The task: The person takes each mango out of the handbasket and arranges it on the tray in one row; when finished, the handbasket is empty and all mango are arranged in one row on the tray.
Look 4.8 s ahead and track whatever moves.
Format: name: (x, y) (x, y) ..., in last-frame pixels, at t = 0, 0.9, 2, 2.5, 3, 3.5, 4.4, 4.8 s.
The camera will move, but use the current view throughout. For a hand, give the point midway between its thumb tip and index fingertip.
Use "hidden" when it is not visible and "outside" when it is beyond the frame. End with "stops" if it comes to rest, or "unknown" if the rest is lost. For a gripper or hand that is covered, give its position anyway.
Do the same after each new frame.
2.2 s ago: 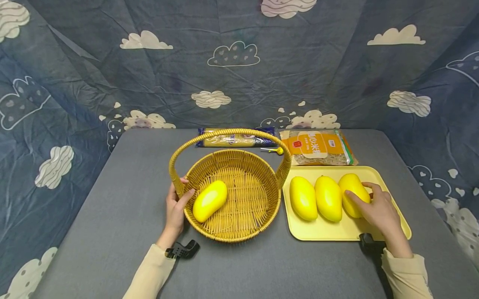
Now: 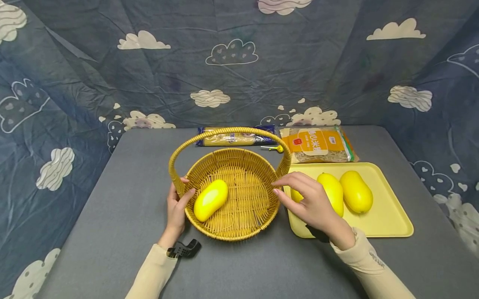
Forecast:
yellow mango: (211, 199) (211, 199) (210, 202) (212, 202) (214, 202) (218, 200) (225, 203) (225, 197)
right hand: (280, 189) (234, 182) (216, 191) (218, 196) (217, 199) (220, 199) (229, 201) (231, 193)

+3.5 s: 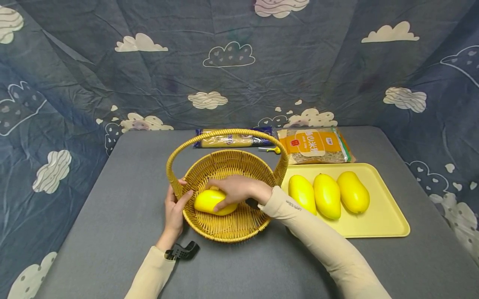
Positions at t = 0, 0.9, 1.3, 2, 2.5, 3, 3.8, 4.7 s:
yellow mango: (216, 202) (223, 204) (223, 198) (229, 191) (245, 187) (284, 182) (346, 171) (381, 172)
right hand: (218, 200) (227, 202) (228, 195) (237, 187) (254, 186) (296, 181) (358, 171) (394, 169)

